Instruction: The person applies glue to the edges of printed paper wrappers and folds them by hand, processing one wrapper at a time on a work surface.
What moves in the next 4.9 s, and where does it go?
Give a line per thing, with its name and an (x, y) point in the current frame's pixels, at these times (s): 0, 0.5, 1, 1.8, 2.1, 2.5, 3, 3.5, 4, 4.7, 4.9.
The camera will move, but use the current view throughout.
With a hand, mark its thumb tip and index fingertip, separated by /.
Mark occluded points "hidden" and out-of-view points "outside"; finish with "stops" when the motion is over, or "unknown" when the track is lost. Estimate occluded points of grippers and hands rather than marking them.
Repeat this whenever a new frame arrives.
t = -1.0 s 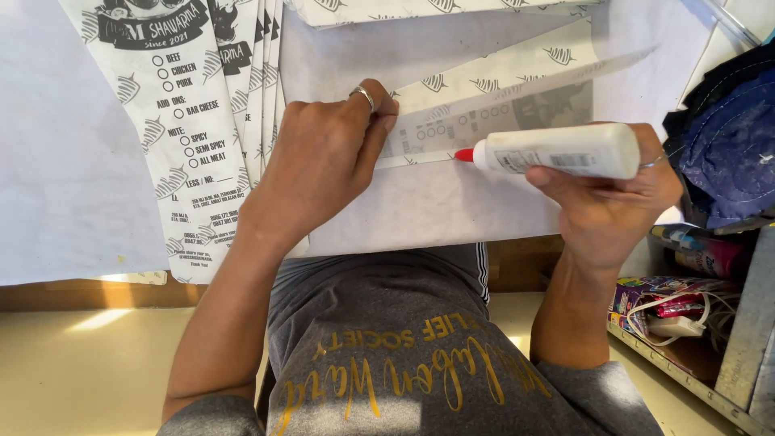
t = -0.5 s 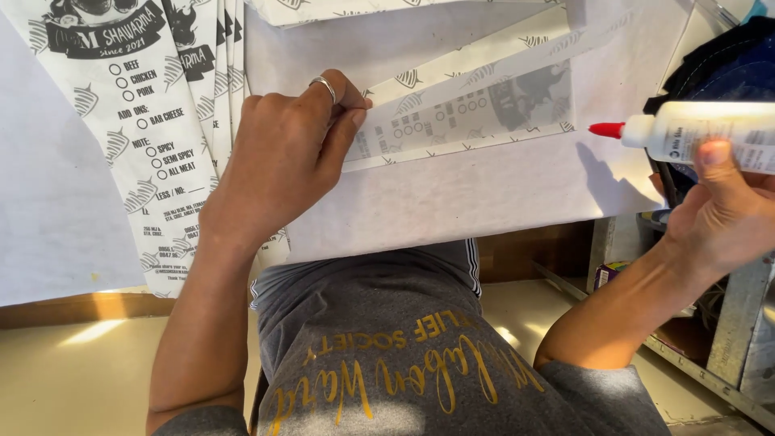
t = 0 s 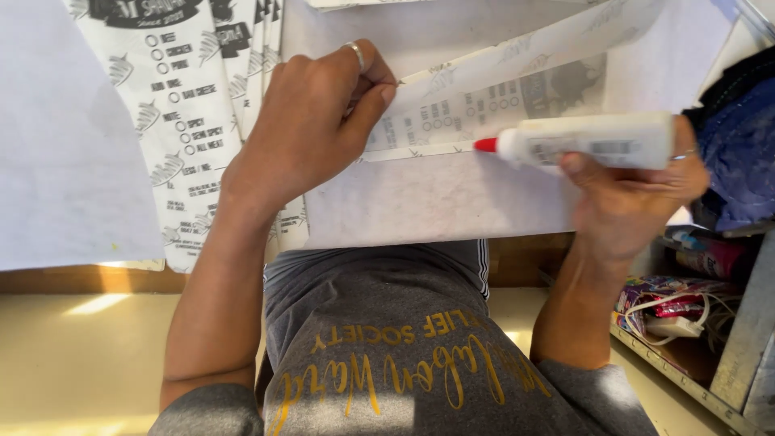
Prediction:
white glue bottle with red tip: (584, 143) (496, 137) (684, 142) stops
printed paper shawarma wrapper: (490, 97) (475, 88) (478, 103) (479, 98) (478, 99) (478, 100) (478, 101) (480, 101) (471, 105) (479, 100) (473, 99)
left hand: (382, 87)/(378, 100) (379, 83)/(375, 96) (420, 179)/(424, 120) (458, 204)/(447, 120) (414, 174)/(399, 129) (374, 163)/(378, 151) (377, 157)/(381, 156) (404, 200)/(399, 156) (409, 201)/(399, 157) (473, 173)/(385, 87) (454, 204)/(350, 112)
right hand: (565, 159)/(628, 124) (492, 154)/(530, 117) (630, 152)/(648, 126) (472, 192)/(483, 139) (472, 190)/(481, 138) (480, 181)/(484, 140) (483, 176)/(486, 138) (495, 164)/(491, 139) (523, 92)/(543, 36) (510, 118)/(569, 22) (501, 134)/(572, 22)

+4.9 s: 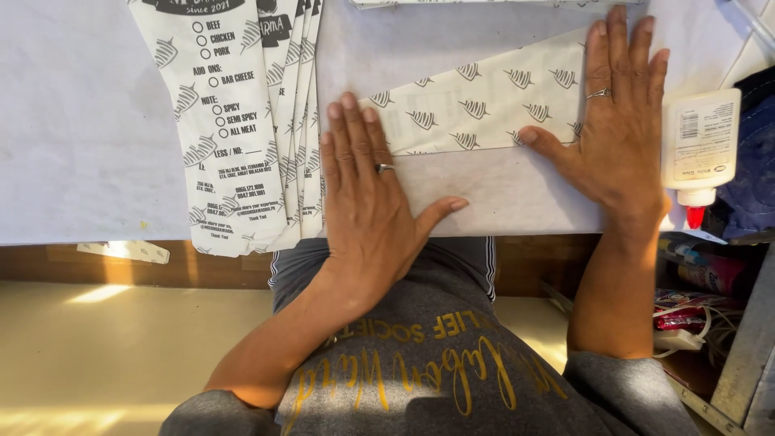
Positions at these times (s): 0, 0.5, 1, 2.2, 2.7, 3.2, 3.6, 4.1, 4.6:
white glue bottle with red tip: (701, 145) (701, 145) (701, 145) (701, 145) (726, 147) (653, 173) (597, 158) (731, 177) (566, 149)
printed paper shawarma wrapper: (496, 99) (501, 100) (496, 103) (203, 83) stops
printed paper shawarma wrapper: hidden outside outside (492, 113) (492, 113) (507, 112) (512, 110) (510, 110) (508, 104)
left hand: (474, 199)/(381, 105) (499, 250)/(484, 131) (476, 220)/(464, 133) (167, 120)/(130, 79) (411, 156)/(422, 114) (414, 139)/(417, 126) (412, 110)/(396, 113) (410, 105)/(398, 104) (403, 93)/(395, 100)
right hand: (522, 133)/(596, 30) (562, 177)/(612, 105) (526, 131)/(564, 41) (569, 145)/(589, 116) (702, 155)/(755, 143) (639, 185)/(702, 171) (585, 164)/(643, 154) (731, 171)/outside (561, 161)/(608, 147)

